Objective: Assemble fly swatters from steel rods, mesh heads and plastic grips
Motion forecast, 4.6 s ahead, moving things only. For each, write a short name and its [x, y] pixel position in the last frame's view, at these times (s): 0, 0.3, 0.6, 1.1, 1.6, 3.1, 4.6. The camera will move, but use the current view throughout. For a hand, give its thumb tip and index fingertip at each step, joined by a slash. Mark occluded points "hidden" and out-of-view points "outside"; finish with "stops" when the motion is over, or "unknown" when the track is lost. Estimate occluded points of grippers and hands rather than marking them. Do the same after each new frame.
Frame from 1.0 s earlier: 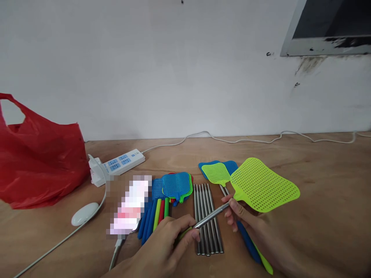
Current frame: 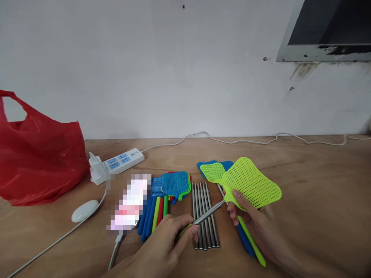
lime green mesh swatter head: [251, 184] [254, 182] [255, 182] [267, 168] [252, 166] [173, 189] [173, 182]
steel rod: [208, 214] [210, 214] [213, 212] [224, 200] [215, 206] [222, 219] [242, 219]
lime green plastic grip: [184, 231] [183, 234] [197, 224] [184, 220] [157, 216] [154, 221] [154, 221]
left hand: [198, 225]/[196, 242] [204, 222]/[200, 243] [204, 225]/[199, 244] [196, 219]/[186, 235] [163, 195]/[164, 185] [166, 182]/[170, 182] [171, 183]/[171, 180]
right hand: [233, 190]/[230, 199] [223, 199]/[217, 202] [228, 197]/[221, 202] [242, 179]/[240, 181] [230, 179]/[228, 187] [211, 213]/[232, 229] [219, 185]/[213, 190]

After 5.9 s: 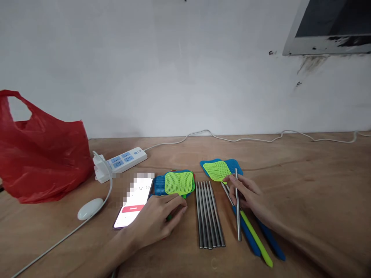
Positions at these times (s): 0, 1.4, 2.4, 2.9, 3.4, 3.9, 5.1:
steel rod: [238, 205] [220, 214] stops
lime green mesh swatter head: [217, 171] [217, 171] [217, 171] [217, 171] [217, 171] [220, 172] [247, 165]
steel rod: [230, 192] [230, 192] [230, 192] [230, 192] [230, 192] [238, 201] [231, 193]
lime green plastic grip: [257, 239] [257, 239] [257, 239] [257, 239] [257, 239] [264, 243] [214, 226]
left hand: [183, 208]/[185, 213] [191, 231]/[198, 228] [192, 228]/[198, 225] [186, 210]/[190, 210] [179, 198]/[181, 199] [178, 195]/[179, 196] [185, 204]/[184, 214]
right hand: [229, 175]/[223, 182] [218, 209]/[215, 204] [227, 194]/[228, 200] [232, 191]/[238, 197] [231, 191]/[238, 198] [235, 196]/[241, 201] [232, 181]/[225, 186]

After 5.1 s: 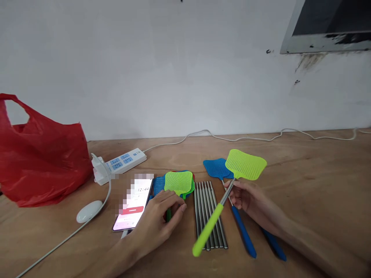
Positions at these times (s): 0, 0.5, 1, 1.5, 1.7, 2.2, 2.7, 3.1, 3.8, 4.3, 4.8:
lime green mesh swatter head: [246, 164] [250, 170] [248, 181] [255, 174] [256, 178] [258, 178] [255, 176] [260, 180] [265, 183] [265, 177] [266, 161]
steel rod: [227, 194] [214, 196] [210, 208] [213, 204] [212, 208] [211, 207] [211, 207] [212, 207] [219, 208] stops
lime green plastic grip: [208, 229] [189, 218] [191, 222] [180, 227] [179, 228] [176, 228] hidden hidden hidden hidden [166, 241]
left hand: [184, 205]/[183, 215] [193, 221]/[192, 226] [202, 223]/[197, 231] [201, 219]/[186, 237] [196, 225]/[182, 243] [194, 225]/[181, 244] [197, 227]/[189, 246] [199, 220]/[197, 239] [206, 219]/[203, 239] [210, 224]/[206, 243] [186, 213]/[197, 217]
right hand: [231, 181]/[225, 186] [228, 188]/[221, 185] [222, 195]/[218, 195] [230, 189]/[228, 191] [231, 190]/[230, 192] [235, 190]/[230, 191] [231, 190]/[226, 189] [230, 194]/[225, 195] [227, 199]/[221, 203] [229, 196]/[226, 202] [244, 175]/[240, 183]

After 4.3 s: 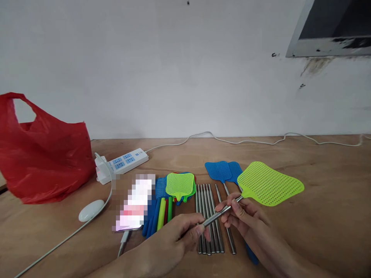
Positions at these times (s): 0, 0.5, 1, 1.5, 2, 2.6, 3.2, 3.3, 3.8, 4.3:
lime green mesh swatter head: [270, 184] [270, 166] [260, 164] [244, 159] [243, 160] [242, 160] [242, 161] [242, 161] [237, 161] [217, 168]
steel rod: [221, 212] [223, 213] [220, 213] [237, 226] [238, 227] [238, 227] [238, 228] [238, 228] [247, 230] [265, 231]
lime green plastic grip: hidden [169, 244] [172, 216] [174, 208] [168, 217] [167, 218] [169, 219] stops
left hand: [212, 228]/[208, 247] [188, 216]/[198, 221] [180, 192]/[184, 189] [175, 194]/[183, 190] [175, 191]/[182, 189] [175, 201]/[182, 199] [177, 205]/[181, 199] [177, 205]/[181, 199] [175, 202]/[178, 199] [177, 194]/[181, 186]
right hand: [232, 201]/[228, 206] [247, 179]/[243, 187] [239, 179]/[236, 186] [236, 179]/[232, 187] [236, 180]/[231, 189] [236, 179]/[230, 189] [234, 180]/[230, 190] [235, 180]/[230, 190] [235, 181]/[230, 190] [232, 187]/[234, 204]

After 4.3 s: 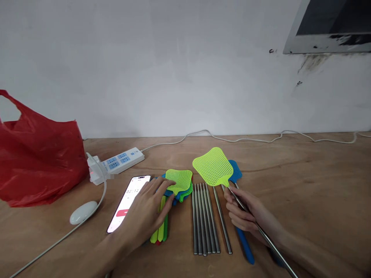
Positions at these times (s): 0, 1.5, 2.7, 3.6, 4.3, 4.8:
lime green mesh swatter head: [213, 167] [186, 198] [180, 179] [175, 182] stops
steel rod: [261, 232] [264, 245] [263, 226] [264, 224] [219, 194] [206, 205]
left hand: [172, 194]/[176, 186] [180, 175]/[177, 185] [171, 172]/[171, 168] [171, 183]/[175, 180] [190, 206]/[197, 216] [189, 210]/[188, 220]
right hand: [228, 187]/[230, 204] [216, 215]/[239, 239] [230, 183]/[215, 190] [235, 178]/[237, 202] [237, 180]/[235, 186] [224, 196]/[222, 199]

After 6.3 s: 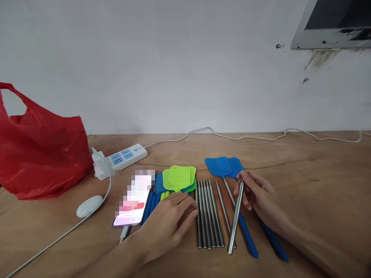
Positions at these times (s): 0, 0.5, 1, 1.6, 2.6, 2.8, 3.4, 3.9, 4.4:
steel rod: [237, 216] [225, 212] [232, 214] [225, 215] stops
right hand: [240, 172]/[236, 181] [224, 187]/[222, 170] [227, 193]/[223, 190] [227, 206]/[224, 204] [227, 241]/[239, 226] [228, 195]/[239, 204] [245, 190]/[246, 190] [246, 188]/[247, 183] [234, 178]/[234, 180]

